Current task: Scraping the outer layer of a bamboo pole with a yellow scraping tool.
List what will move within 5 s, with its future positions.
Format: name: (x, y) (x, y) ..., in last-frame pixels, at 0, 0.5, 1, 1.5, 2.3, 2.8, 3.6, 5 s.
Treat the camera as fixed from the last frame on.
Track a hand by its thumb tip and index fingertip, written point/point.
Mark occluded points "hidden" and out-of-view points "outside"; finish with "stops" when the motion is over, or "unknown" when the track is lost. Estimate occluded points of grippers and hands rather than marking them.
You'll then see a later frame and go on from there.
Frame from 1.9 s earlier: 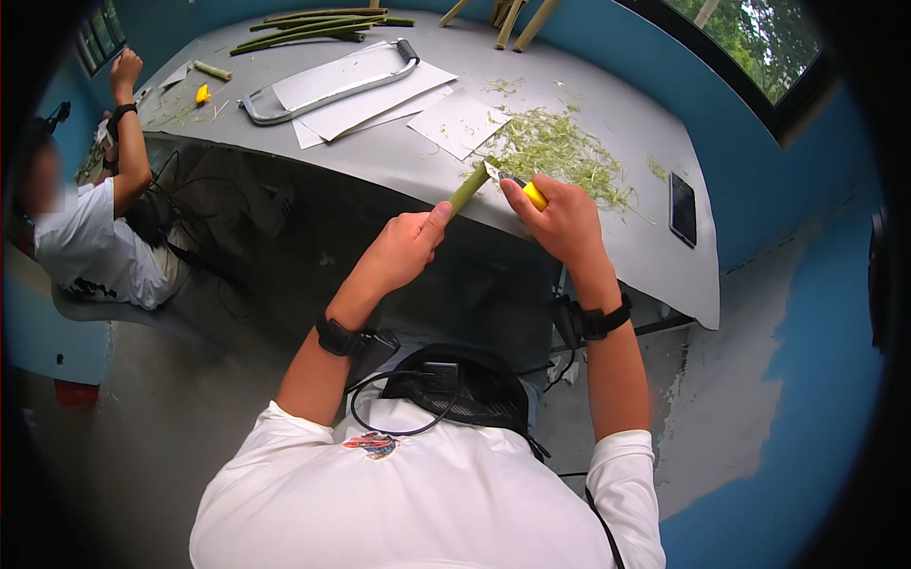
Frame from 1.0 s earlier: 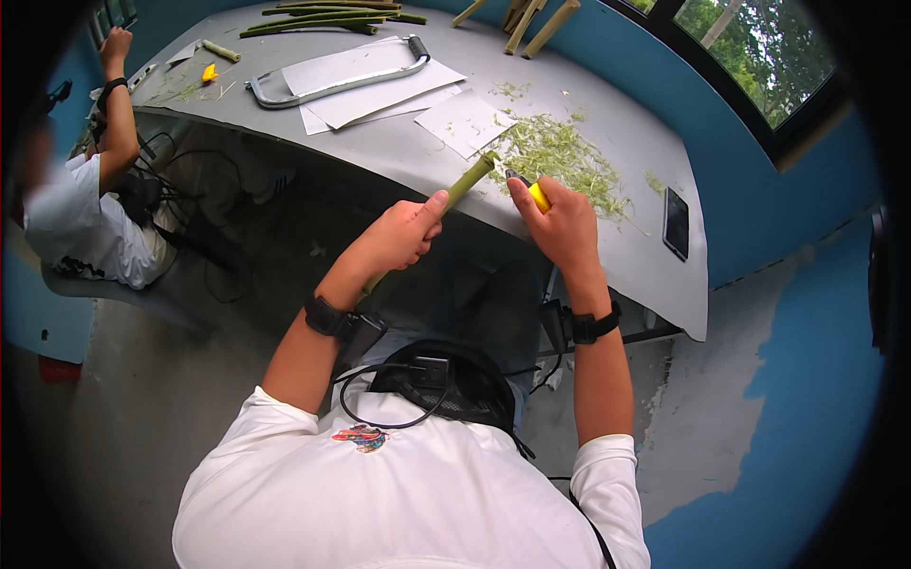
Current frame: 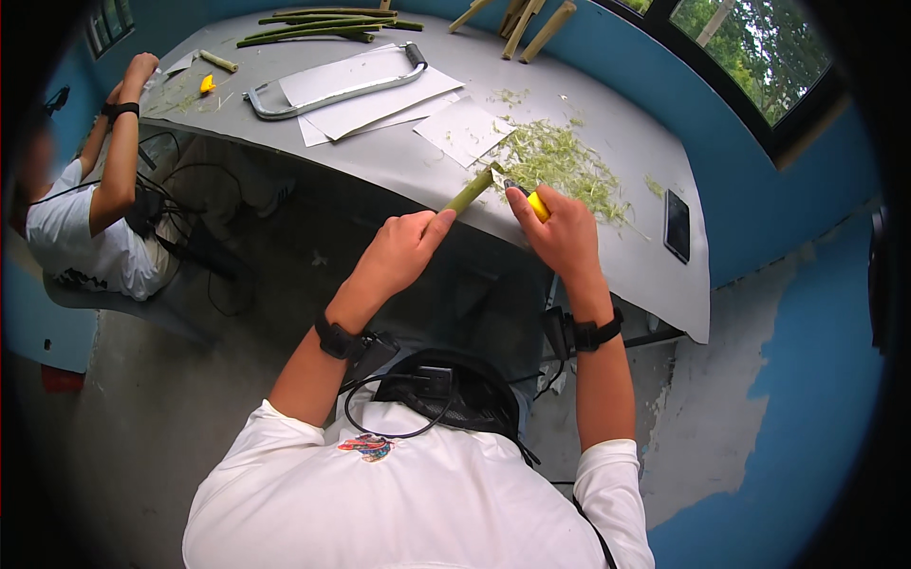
left hand: (452, 214)/(426, 242) (455, 216)/(427, 240) (444, 223)/(415, 249) (450, 217)/(424, 247) (461, 215)/(437, 247) (461, 218)/(438, 249) (461, 211)/(434, 247) (472, 202)/(443, 244)
right hand: (509, 197)/(543, 222) (509, 194)/(545, 220) (515, 190)/(548, 218) (508, 195)/(544, 217) (516, 194)/(554, 219) (521, 189)/(554, 218) (519, 190)/(545, 199) (605, 183)/(590, 203)

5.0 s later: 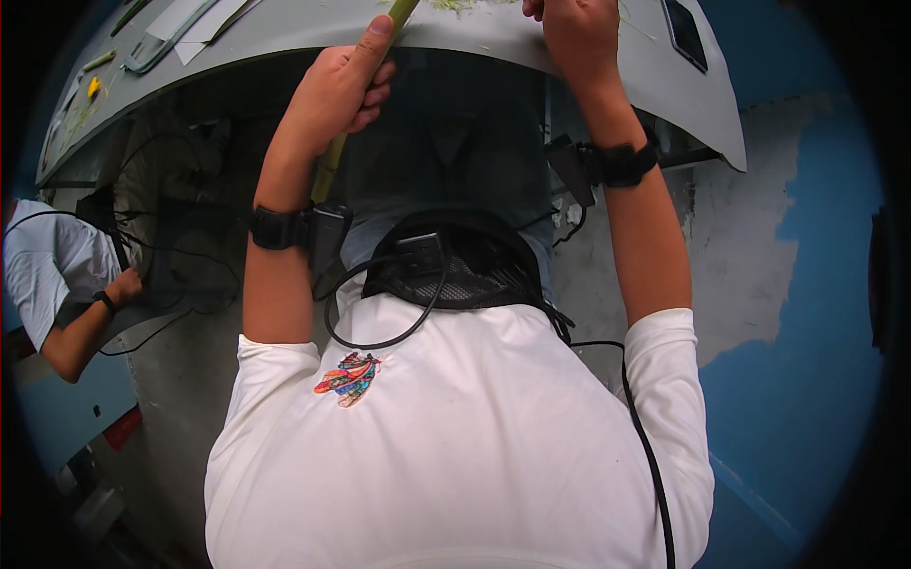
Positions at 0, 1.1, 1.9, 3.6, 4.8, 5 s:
yellow-handled scraping knife: hidden outside outside (525, 6) hidden hidden
right hand: outside outside/(543, 5) outside outside/(560, 17) stops

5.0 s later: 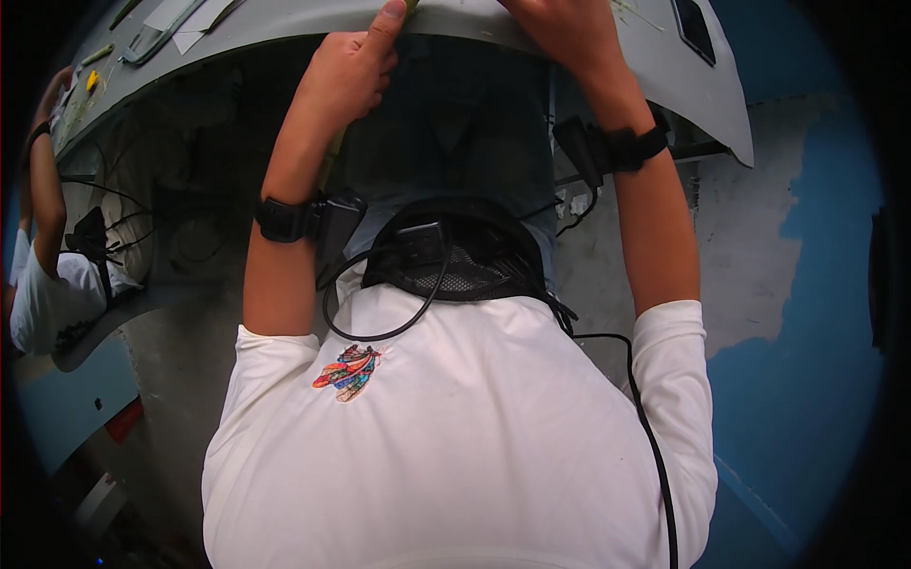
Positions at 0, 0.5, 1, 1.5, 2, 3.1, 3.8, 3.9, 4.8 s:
green bamboo pole: (408, 7) (387, 12) (388, 16) (391, 25) (402, 28) (404, 18) (410, 16) (418, 18) (387, 12)
left hand: (400, 9)/(369, 78) (376, 26)/(349, 90) (394, 28)/(371, 79) (394, 42)/(370, 87) (377, 27)/(372, 94) (382, 19)/(374, 93) (396, 31)/(383, 79) (400, 30)/(385, 76) (367, 24)/(373, 79)
right hand: outside/(561, 1) outside outside/(560, 5) outside outside/(546, 21) outside/(528, 16) outside outside outside/(522, 10)

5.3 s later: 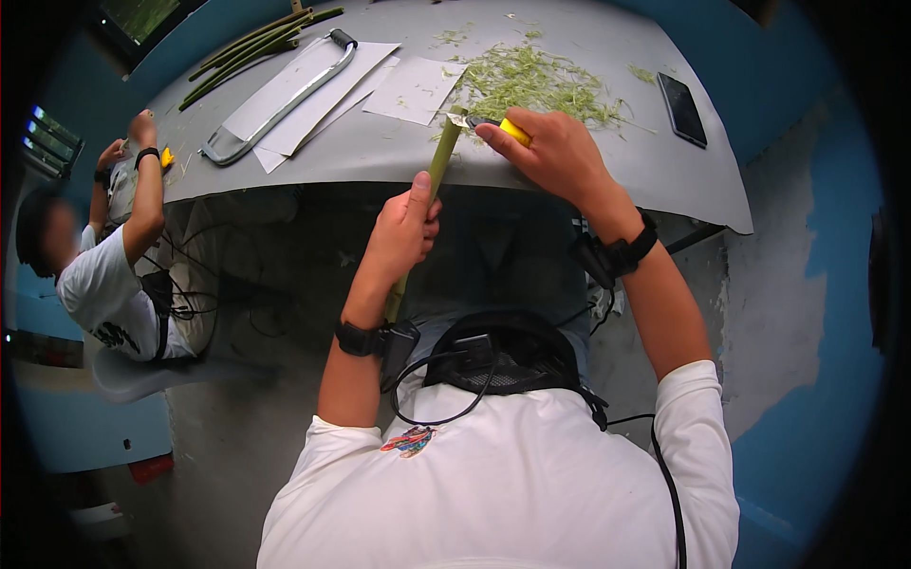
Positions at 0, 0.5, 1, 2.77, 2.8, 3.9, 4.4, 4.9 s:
yellow-handled scraping knife: (507, 128) (506, 127) (517, 110) (508, 130) (508, 130) (519, 114) (506, 130) (505, 120)
right hand: (481, 135)/(526, 145) (482, 135)/(527, 144) (490, 116)/(532, 133) (483, 134)/(529, 147) (482, 134)/(528, 147) (493, 115)/(534, 136) (481, 133)/(524, 148) (483, 123)/(523, 137)

